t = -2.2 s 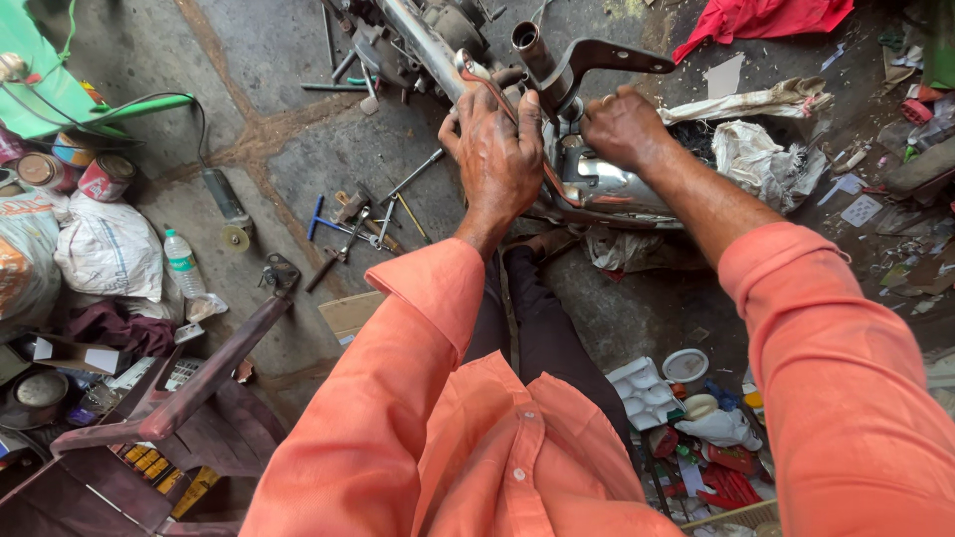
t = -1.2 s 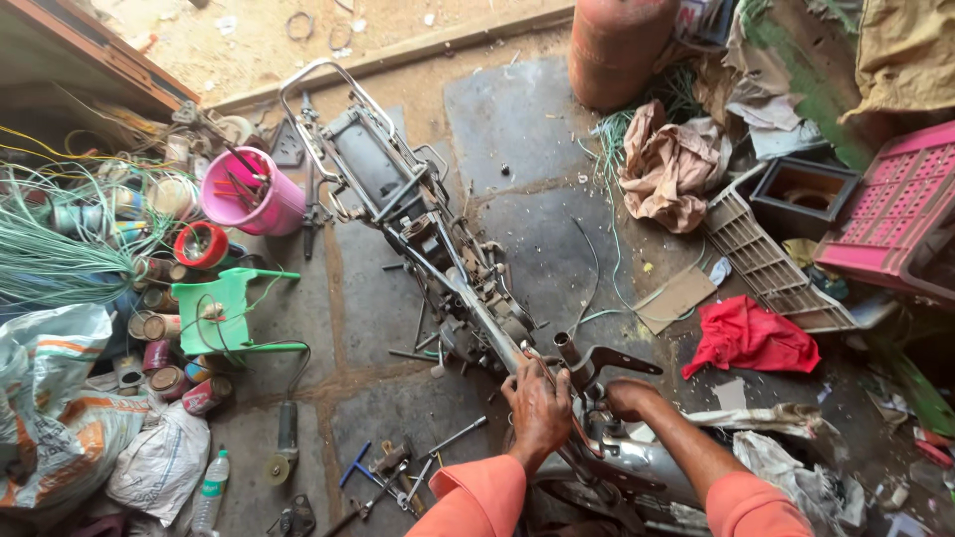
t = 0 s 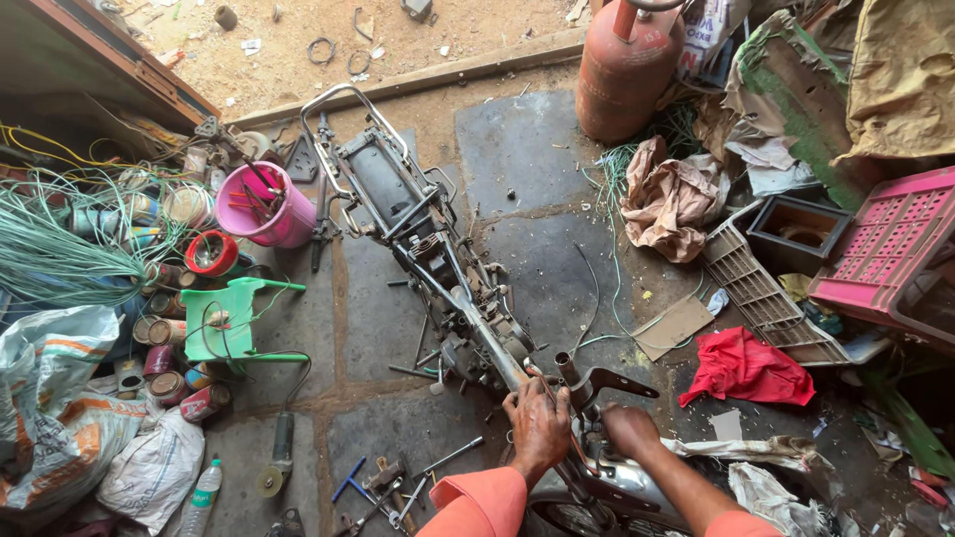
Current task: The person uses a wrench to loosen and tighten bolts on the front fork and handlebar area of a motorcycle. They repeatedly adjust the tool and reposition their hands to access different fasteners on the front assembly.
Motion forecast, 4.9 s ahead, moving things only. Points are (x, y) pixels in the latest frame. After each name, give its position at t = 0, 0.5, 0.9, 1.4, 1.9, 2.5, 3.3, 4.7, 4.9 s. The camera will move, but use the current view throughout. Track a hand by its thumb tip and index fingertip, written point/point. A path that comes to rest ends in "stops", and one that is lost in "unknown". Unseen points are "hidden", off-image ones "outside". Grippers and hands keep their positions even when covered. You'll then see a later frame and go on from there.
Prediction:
copper-colored ring wrench: (560, 422) (557, 416) (557, 416) (555, 415) (550, 420) (545, 418) (533, 398) stops
left hand: (565, 389)/(554, 391) (563, 385)/(554, 388) (563, 385)/(551, 388) (559, 386)/(550, 390) (556, 387)/(550, 389) (552, 386)/(545, 388) (541, 378)/(529, 369) (549, 382)/(542, 377) (549, 381)/(543, 378)
right hand: (606, 423)/(603, 416) (605, 415)/(603, 411) (606, 421)/(608, 418) (609, 422)/(609, 419) (599, 426)/(609, 425) (590, 424)/(598, 418) (576, 416)/(585, 410) (593, 432)/(590, 428) (572, 428)/(586, 435)

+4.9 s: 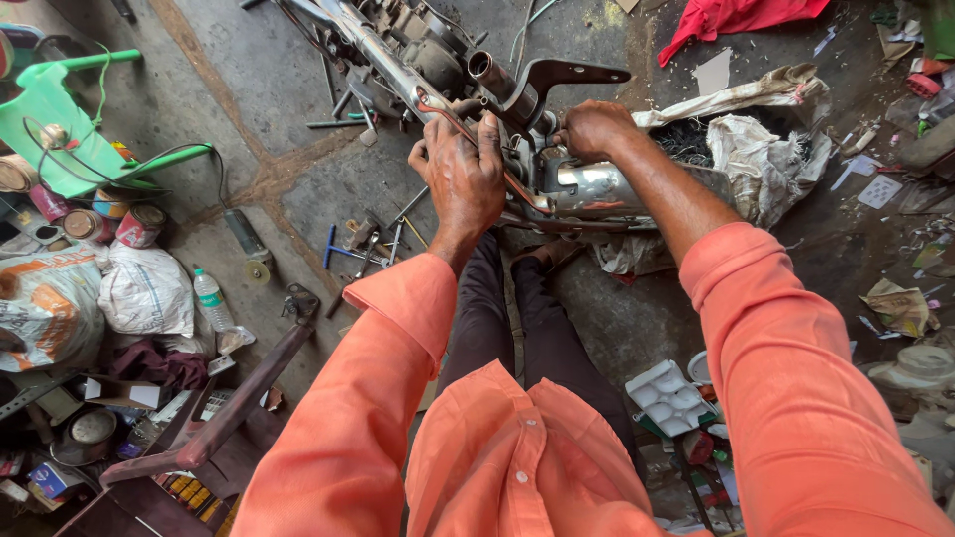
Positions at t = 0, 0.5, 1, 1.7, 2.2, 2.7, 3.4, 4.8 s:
right hand: (551, 144)/(570, 143) (573, 132)/(572, 133) (563, 146)/(578, 147) (556, 146)/(576, 153) (567, 149)/(575, 150) (564, 146)/(584, 154) (569, 139)/(575, 133) (560, 141)/(575, 142)

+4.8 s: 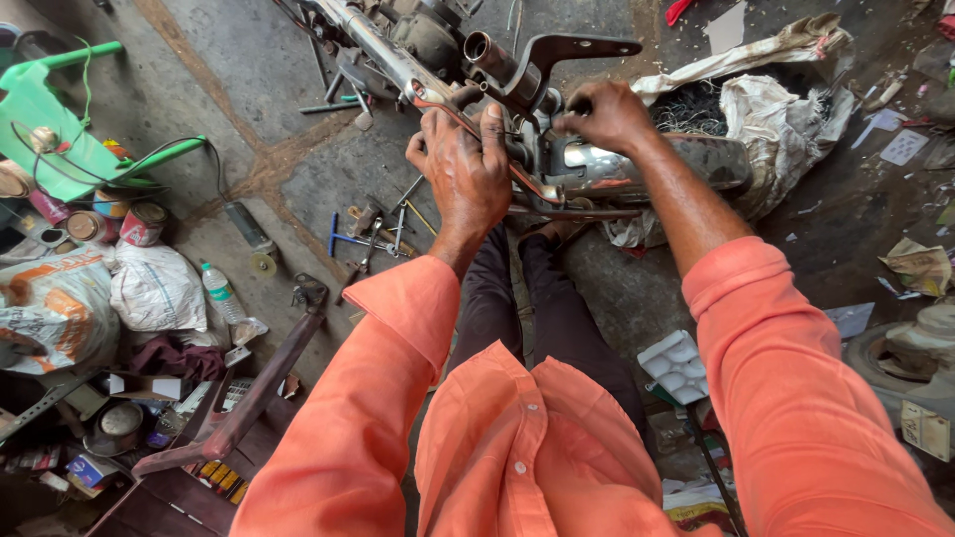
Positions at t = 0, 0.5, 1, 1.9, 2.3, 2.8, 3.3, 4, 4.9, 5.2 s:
copper-colored ring wrench: (477, 134) (472, 135) (468, 134) (343, 174) (319, 430) (306, 430) (304, 418) (295, 380) (244, 240) (229, 184)
small dark bolt: (576, 107) (576, 107) (607, 85) (637, 349) (487, 307) (533, 298) (543, 330) (566, 341) hidden hidden
motorcycle front fork and wheel assembly: (607, 169) (607, 169) (607, 169) (607, 169) (607, 169) (607, 169) (607, 169) (607, 169) (504, 124) (485, 106)
left hand: (491, 110)/(487, 104) (490, 112)/(489, 114) (484, 110)/(483, 113) (301, 183)/(296, 177) (341, 427)/(331, 406) (316, 423)/(325, 428) (309, 410)/(322, 414) (302, 381)/(304, 383) (249, 219)/(272, 227) (234, 176)/(264, 195)
right hand: (561, 117)/(578, 116) (560, 124)/(577, 115) (589, 104)/(595, 90) (622, 352)/(621, 346) (476, 319)/(481, 302) (519, 307)/(533, 289) (530, 338)/(541, 322) (546, 341)/(555, 330) (433, 103)/(466, 26) (439, 93)/(464, 67)

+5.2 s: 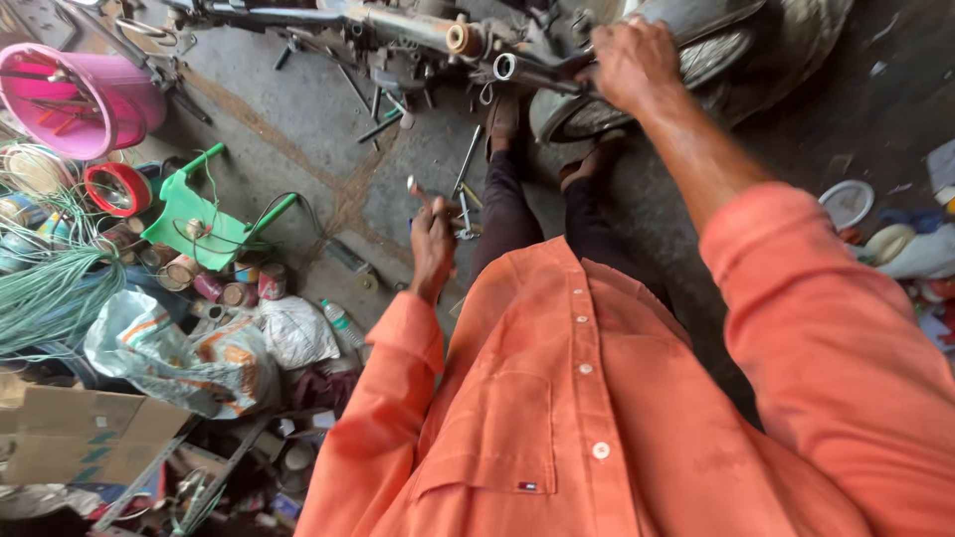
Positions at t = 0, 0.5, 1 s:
copper-colored ring wrench: (433, 213) (448, 128) (450, 112)
motorcycle front fork and wheel assembly: (634, 72) (595, 66) (588, 61)
left hand: (437, 205)/(457, 215) (469, 102)/(477, 112) (485, 96)/(475, 92)
right hand: (587, 77)/(604, 46) (549, 125)/(552, 113) (524, 150)/(546, 159)

